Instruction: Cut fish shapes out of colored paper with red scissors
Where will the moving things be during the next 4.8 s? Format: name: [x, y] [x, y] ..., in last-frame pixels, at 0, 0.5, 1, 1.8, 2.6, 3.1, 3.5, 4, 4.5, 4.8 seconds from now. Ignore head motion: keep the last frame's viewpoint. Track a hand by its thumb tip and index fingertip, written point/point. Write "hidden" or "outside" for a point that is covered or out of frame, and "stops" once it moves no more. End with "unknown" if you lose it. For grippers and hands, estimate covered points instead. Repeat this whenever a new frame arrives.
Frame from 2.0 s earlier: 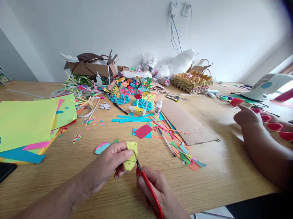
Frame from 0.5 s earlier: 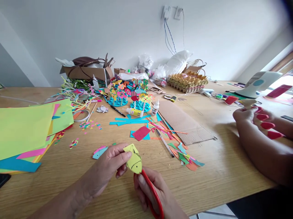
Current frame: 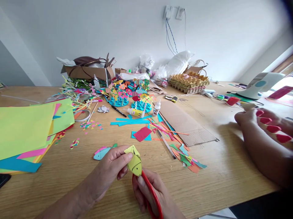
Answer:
red-handled scissors: [147, 187] [148, 188] [149, 189] [150, 191] [153, 199] [155, 187] [135, 207] [122, 203] stops
yellow paper fish: [134, 161] [137, 162] [138, 161] [139, 165] [143, 172] [125, 162] [115, 147] [111, 147] stops
left hand: [133, 153]/[132, 164] [136, 154]/[132, 167] [137, 154]/[133, 167] [138, 154]/[133, 165] [143, 161]/[138, 172] [126, 153]/[121, 162] [115, 141]/[112, 142] [111, 141]/[109, 143] stops
right hand: [137, 173]/[138, 192] [139, 176]/[137, 193] [138, 175]/[138, 192] [138, 175]/[139, 194] [142, 177]/[128, 195] [144, 177]/[150, 195] [141, 210]/[143, 206] [136, 176]/[135, 181] [133, 164]/[130, 166] [134, 163]/[132, 166]

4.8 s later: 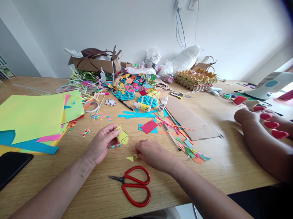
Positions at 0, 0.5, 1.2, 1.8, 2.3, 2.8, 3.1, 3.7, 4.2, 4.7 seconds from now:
yellow paper fish: [122, 137] [123, 137] [122, 137] [127, 143] [125, 141] [126, 142] [127, 144] [133, 150] [132, 148] [124, 137]
left hand: [123, 130]/[121, 133] [123, 130]/[122, 134] [123, 130]/[121, 133] [127, 136]/[125, 138] [126, 135]/[124, 138] [127, 136]/[125, 139] [128, 138]/[126, 138] [136, 142]/[133, 148] [136, 142]/[135, 145] [129, 136]/[125, 143]
right hand: [142, 152]/[140, 155] [142, 154]/[140, 155] [135, 157]/[133, 159] [190, 149]/[189, 153] [162, 157]/[149, 153] [176, 168]/[164, 157] [205, 171]/[187, 157] [162, 156]/[153, 150] [140, 140]/[142, 145] [141, 144]/[143, 151]

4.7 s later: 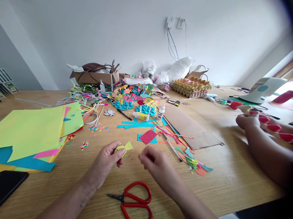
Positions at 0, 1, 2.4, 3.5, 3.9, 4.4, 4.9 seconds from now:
red-handled scissors: [133, 201] [154, 150] [142, 181] [140, 181] [141, 181] [142, 183] [145, 185]
yellow paper fish: [123, 150] [126, 153] [117, 148] [116, 149] [116, 149] [117, 148] [119, 149]
left hand: [128, 149]/[124, 156] [131, 154]/[127, 156] [128, 147]/[128, 151] [128, 148]/[127, 154] [129, 149]/[127, 154] [128, 148]/[127, 154] [129, 150]/[129, 158]
right hand: [140, 157]/[143, 165] [141, 154]/[146, 151] [131, 175]/[136, 191] [128, 174]/[139, 190] [128, 173]/[140, 189] [129, 174]/[141, 190] [133, 179]/[145, 193]

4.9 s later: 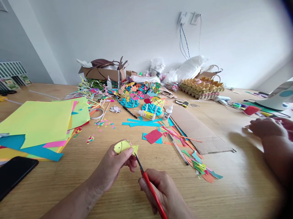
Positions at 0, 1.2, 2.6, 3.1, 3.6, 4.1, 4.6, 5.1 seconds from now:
yellow paper fish: [125, 147] [127, 148] [132, 158] [133, 160] [135, 163] [135, 164] [134, 165] [134, 167]
left hand: [135, 148]/[135, 156] [135, 149]/[134, 155] [139, 152]/[136, 154] [141, 155]/[137, 159] [139, 152]/[136, 161] [139, 152]/[135, 160] [140, 154]/[135, 163] [140, 155]/[135, 164]
right hand: [138, 177]/[149, 193] [139, 177]/[150, 191] [141, 171]/[142, 189] [141, 171]/[144, 190] [142, 171]/[143, 189] [141, 170]/[143, 189] [142, 173]/[143, 192] [142, 176]/[145, 193]

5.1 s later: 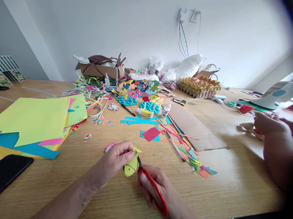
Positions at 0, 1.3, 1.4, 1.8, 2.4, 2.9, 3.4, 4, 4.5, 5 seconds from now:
red-handled scissors: [150, 182] [150, 184] [150, 184] [150, 185] [152, 188] [153, 191] [164, 174] [165, 163] [154, 180] [159, 175]
yellow paper fish: [131, 164] [133, 165] [134, 165] [134, 166] [134, 172] [132, 179] [137, 174] [125, 160] [115, 150] [115, 150]
left hand: [138, 152]/[133, 161] [139, 153]/[133, 163] [138, 153]/[132, 163] [139, 154]/[132, 165] [140, 159]/[134, 167] [140, 166]/[132, 171] [138, 164]/[134, 168] [129, 151]/[124, 156] [118, 143]/[124, 139] [125, 168]/[130, 169]
right hand: [139, 172]/[143, 189] [139, 173]/[142, 189] [139, 174]/[142, 190] [139, 175]/[143, 191] [141, 180]/[146, 197] [142, 185]/[150, 204] [150, 177]/[155, 175] [153, 166]/[155, 163] [154, 180]/[153, 185] [163, 175]/[163, 178]

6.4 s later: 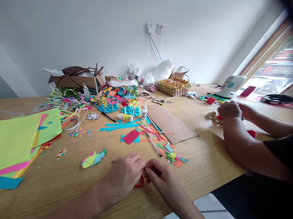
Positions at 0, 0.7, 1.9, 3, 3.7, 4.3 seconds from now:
red-handled scissors: [141, 181] [141, 181] [141, 181] [141, 181] [129, 171] [119, 146]
red paper piece: [131, 137] [131, 137] [129, 135] [106, 149] [96, 143] [100, 146]
left hand: [142, 169]/[143, 174] [113, 156]/[114, 162] [105, 153]/[107, 154] [98, 143]/[110, 146] [98, 144]/[98, 146] [102, 152]/[104, 157]
right hand: [146, 170]/[146, 179] [167, 149]/[164, 149] [132, 139]/[131, 141] [109, 150]/[107, 153] [141, 175]/[134, 173] [110, 149]/[120, 149]

